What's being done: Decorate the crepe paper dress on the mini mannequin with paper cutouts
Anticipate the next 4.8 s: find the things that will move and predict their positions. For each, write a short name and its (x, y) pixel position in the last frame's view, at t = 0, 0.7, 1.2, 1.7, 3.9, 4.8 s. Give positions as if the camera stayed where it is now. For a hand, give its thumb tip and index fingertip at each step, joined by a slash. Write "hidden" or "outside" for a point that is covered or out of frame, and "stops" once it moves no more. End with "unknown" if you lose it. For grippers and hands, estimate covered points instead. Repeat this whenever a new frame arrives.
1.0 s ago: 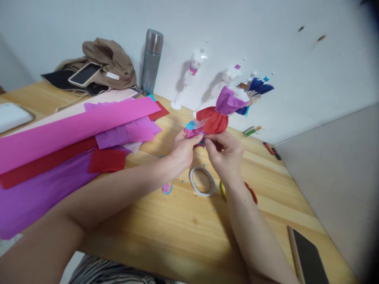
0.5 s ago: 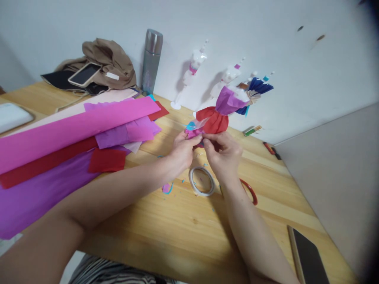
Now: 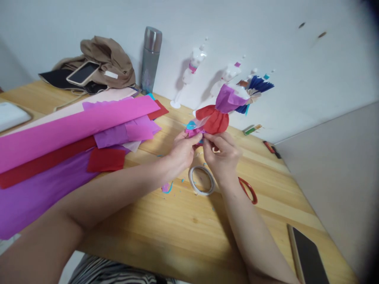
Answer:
mini mannequin in red and purple paper dress: (213, 118) (213, 118) (213, 118) (213, 118) (221, 105) (218, 109)
left hand: (204, 132)/(198, 129) (205, 132)/(198, 130) (200, 135)/(196, 132) (196, 131)/(194, 132) (185, 120)/(195, 126) (206, 128)/(202, 129)
right hand: (205, 137)/(199, 137) (206, 138)/(202, 135) (206, 138)/(203, 136) (214, 137)/(211, 135) (189, 139)/(190, 137) (188, 141)/(194, 144)

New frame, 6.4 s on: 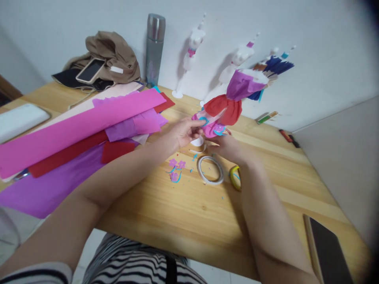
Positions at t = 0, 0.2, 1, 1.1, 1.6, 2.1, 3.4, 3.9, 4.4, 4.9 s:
white tape roll: (210, 170) (210, 170) (210, 170) (210, 170) (210, 170) (210, 170) (210, 170) (211, 170) (221, 167) (226, 167)

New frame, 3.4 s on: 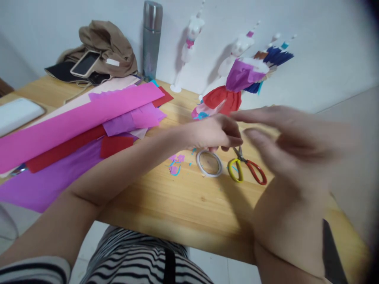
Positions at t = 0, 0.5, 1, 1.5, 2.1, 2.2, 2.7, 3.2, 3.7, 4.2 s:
white tape roll: (209, 163) (210, 163) (220, 160) (224, 159) (230, 154) (230, 154) (232, 154) (233, 149) (237, 146) (234, 153)
left hand: (238, 143)/(235, 140) (239, 136)/(225, 139) (209, 158)/(212, 162) (214, 154)/(216, 157) (225, 143)/(224, 146) (226, 142)/(224, 147) (224, 145)/(224, 148) (224, 152)/(217, 156) (224, 155)/(212, 157) (221, 157)/(222, 159)
right hand: (240, 126)/(226, 118) (221, 171)/(217, 169) (220, 166)/(223, 169) (224, 163)/(227, 166) (239, 159)/(241, 160) (238, 159)/(240, 160) (236, 159)/(240, 159) (238, 157)/(238, 157) (242, 155)/(243, 154) (237, 161)/(236, 161)

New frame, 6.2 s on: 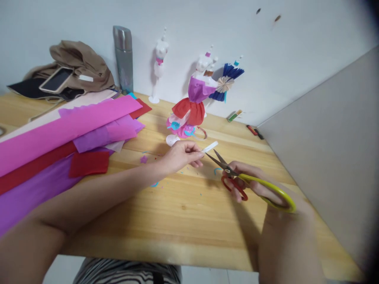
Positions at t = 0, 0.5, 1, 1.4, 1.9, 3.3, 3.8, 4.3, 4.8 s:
white tape roll: (210, 148) (209, 148) (209, 148) (205, 150) (201, 168) stops
scissors with red and yellow handles: (233, 174) (231, 174) (222, 170) (233, 174) (223, 161) (219, 152) stops
small piece of double-sided tape: hidden hidden hidden hidden hidden (213, 157) (212, 157) (209, 159) (206, 164)
left hand: (207, 156)/(200, 157) (207, 157)/(199, 158) (208, 160)/(201, 161) (202, 162)/(197, 166) (202, 171)/(197, 173) (204, 162)/(214, 161) (203, 164)/(216, 156) (201, 166)/(213, 163) (201, 167)/(207, 171)
right hand: (250, 185)/(228, 183) (245, 181)/(224, 179) (223, 173)/(217, 174) (230, 186)/(225, 176) (222, 165)/(223, 162) (217, 157)/(218, 163) (215, 157)/(209, 162) (211, 160)/(207, 164) (204, 163)/(208, 168)

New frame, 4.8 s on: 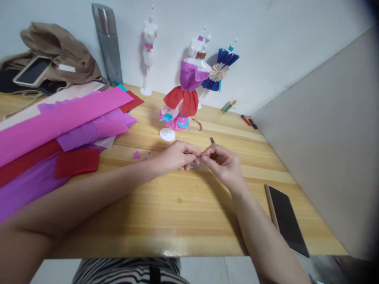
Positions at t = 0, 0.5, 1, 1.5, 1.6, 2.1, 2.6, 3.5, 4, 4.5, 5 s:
small piece of double-sided tape: (200, 156) (199, 162) (203, 157) (201, 157) (202, 158) (201, 157) (199, 158) (195, 149) stops
left hand: (195, 160)/(201, 164) (193, 165)/(197, 169) (201, 159)/(204, 162) (201, 157)/(201, 163) (199, 157)/(199, 165) (197, 159)/(201, 162) (192, 158)/(196, 163) (190, 152)/(191, 156) (192, 150)/(195, 154) (190, 149)/(191, 154) (190, 151)/(189, 157)
right hand: (198, 155)/(202, 161) (203, 160)/(205, 165) (203, 156)/(205, 161) (199, 156)/(204, 161) (199, 157)/(204, 162) (199, 156)/(204, 161) (198, 158)/(202, 163) (199, 159)/(191, 156) (200, 159)/(189, 148) (199, 157)/(188, 150) (199, 160)/(187, 151)

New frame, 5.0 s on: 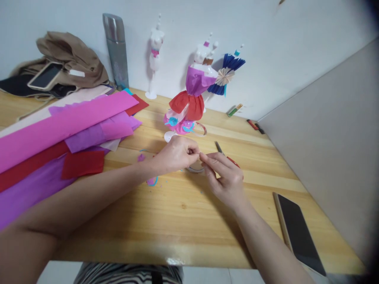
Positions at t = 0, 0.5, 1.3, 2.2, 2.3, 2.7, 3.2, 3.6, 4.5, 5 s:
mini mannequin in red and purple paper dress: (188, 105) (188, 105) (188, 105) (188, 105) (188, 105) (188, 105) (188, 105) (188, 105) (188, 105) (187, 113)
small piece of double-sided tape: (200, 153) (202, 155) (201, 168) hidden hidden hidden hidden hidden hidden hidden
small pink paper flower cutout: hidden hidden hidden (156, 168) (156, 168) (155, 167) hidden hidden (147, 155) (192, 117)
left hand: (195, 155)/(194, 162) (202, 156)/(201, 159) (193, 163)/(191, 166) (177, 129)/(165, 141) (176, 128)/(164, 139) (175, 119)/(165, 133) (170, 110)/(155, 126) (170, 112)/(156, 127) (156, 105)/(149, 117) (160, 111)/(166, 120)
right hand: (204, 165)/(192, 156) (212, 155)/(210, 153) (204, 168)/(205, 174) (157, 164)/(153, 142) (155, 163)/(151, 141) (154, 161)/(147, 138) (147, 157)/(131, 138) (148, 160)/(125, 141) (147, 151)/(144, 122) (195, 113)/(222, 76)

